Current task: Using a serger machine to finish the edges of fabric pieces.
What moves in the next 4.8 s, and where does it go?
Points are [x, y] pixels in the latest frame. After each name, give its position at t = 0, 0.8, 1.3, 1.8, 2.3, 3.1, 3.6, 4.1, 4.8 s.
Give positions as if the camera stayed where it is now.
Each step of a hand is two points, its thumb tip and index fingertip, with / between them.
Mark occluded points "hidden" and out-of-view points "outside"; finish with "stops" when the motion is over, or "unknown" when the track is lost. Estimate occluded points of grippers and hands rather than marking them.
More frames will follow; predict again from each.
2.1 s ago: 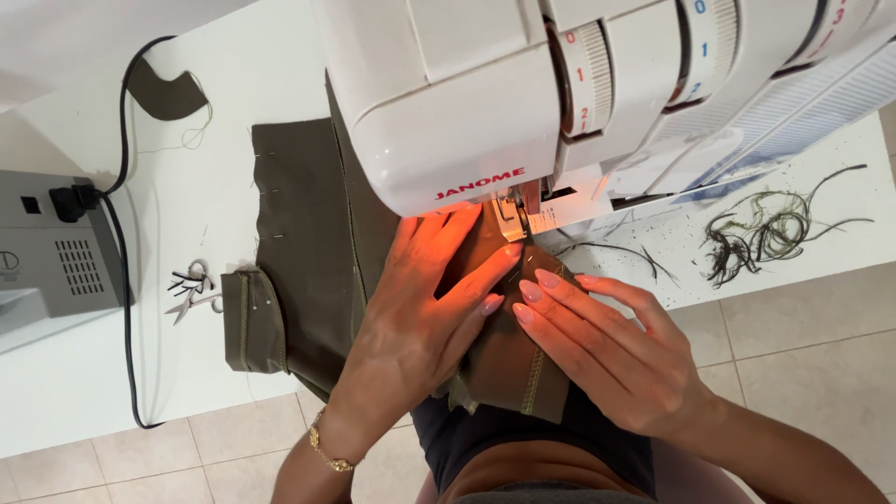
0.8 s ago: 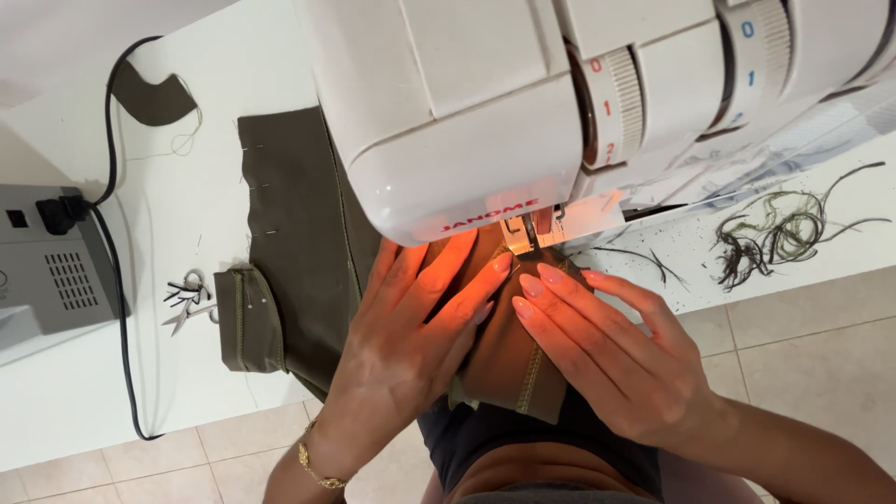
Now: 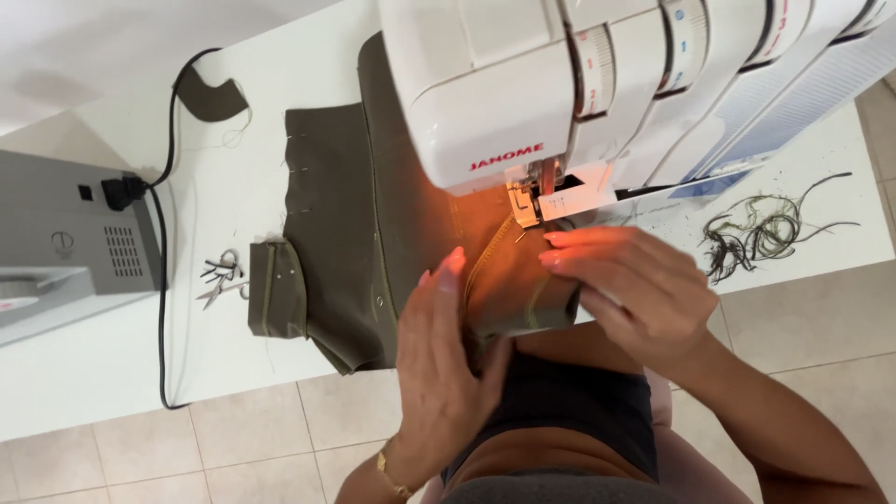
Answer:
olive green fabric garment: [409, 231] [406, 225] [407, 215] [411, 213] [409, 211] [400, 204] [389, 191] stops
left hand: [501, 318]/[449, 268] [513, 310]/[525, 261] [488, 298]/[494, 257] [529, 310]/[517, 249] [501, 277]/[511, 252] [483, 246]/[504, 215] [479, 251]/[500, 228] [486, 254]/[502, 225] [492, 251]/[498, 219]
right hand: [571, 266]/[549, 263] [544, 290]/[536, 293] [530, 287]/[522, 288] [526, 297]/[512, 291] [552, 296]/[543, 257] [502, 289]/[516, 253] [501, 289]/[516, 261] [518, 275]/[514, 252] [514, 273]/[515, 249]

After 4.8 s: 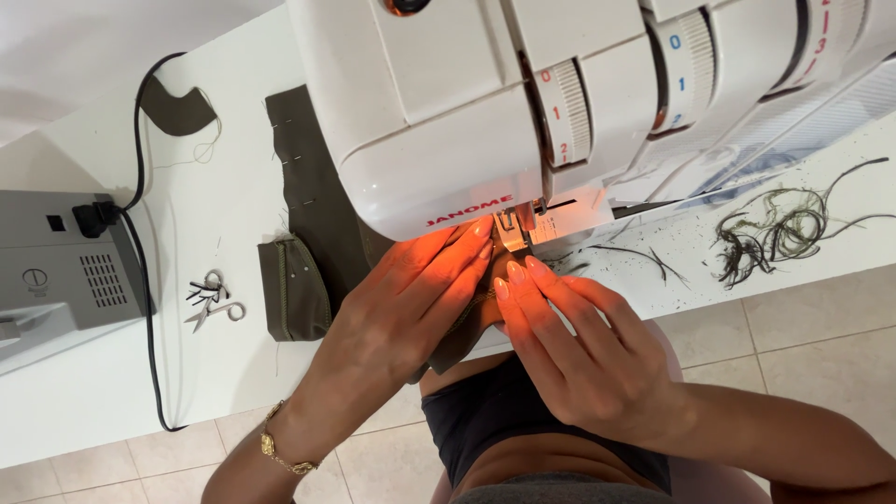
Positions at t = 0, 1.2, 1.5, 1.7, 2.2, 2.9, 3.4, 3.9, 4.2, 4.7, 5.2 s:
olive green fabric garment: [364, 238] [360, 250] [375, 255] [375, 248] [372, 249] [372, 248] [372, 250] [390, 218] [381, 219] [367, 242] [360, 219]
left hand: [479, 291]/[484, 257] [456, 284]/[486, 253] [504, 334]/[516, 304] [486, 306]/[492, 300] [509, 326]/[509, 302] [504, 287]/[511, 289] [502, 301]/[512, 299] [467, 334]/[490, 329] [200, 266]/[214, 276] [537, 364]/[531, 317] [493, 309]/[504, 287]
right hand: [503, 319]/[505, 288] [591, 292]/[581, 281] [572, 292]/[558, 281] [566, 276]/[558, 269] [573, 286]/[550, 281] [560, 272]/[555, 274] [563, 271]/[554, 279] [562, 251]/[564, 261] [554, 254]/[556, 273] [563, 279]/[556, 277] [560, 273]/[555, 282]

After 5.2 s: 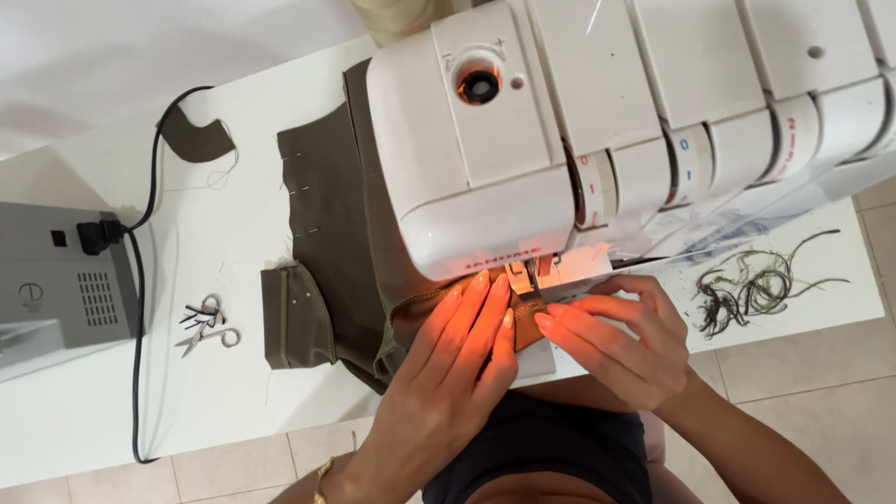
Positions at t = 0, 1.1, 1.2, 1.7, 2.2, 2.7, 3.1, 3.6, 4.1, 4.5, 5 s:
olive green fabric garment: [375, 252] [369, 244] [366, 246] [368, 240] [361, 236] stops
left hand: [496, 343]/[506, 324] [488, 333]/[502, 309] [488, 328]/[502, 305] [483, 330]/[505, 292] [503, 321]/[506, 313] [488, 313]/[507, 303] stops
right hand: [556, 313]/[551, 321] [568, 308]/[549, 309] [566, 305]/[547, 307] [558, 301]/[549, 309] [553, 307]/[547, 312] [560, 300]/[546, 304] stops

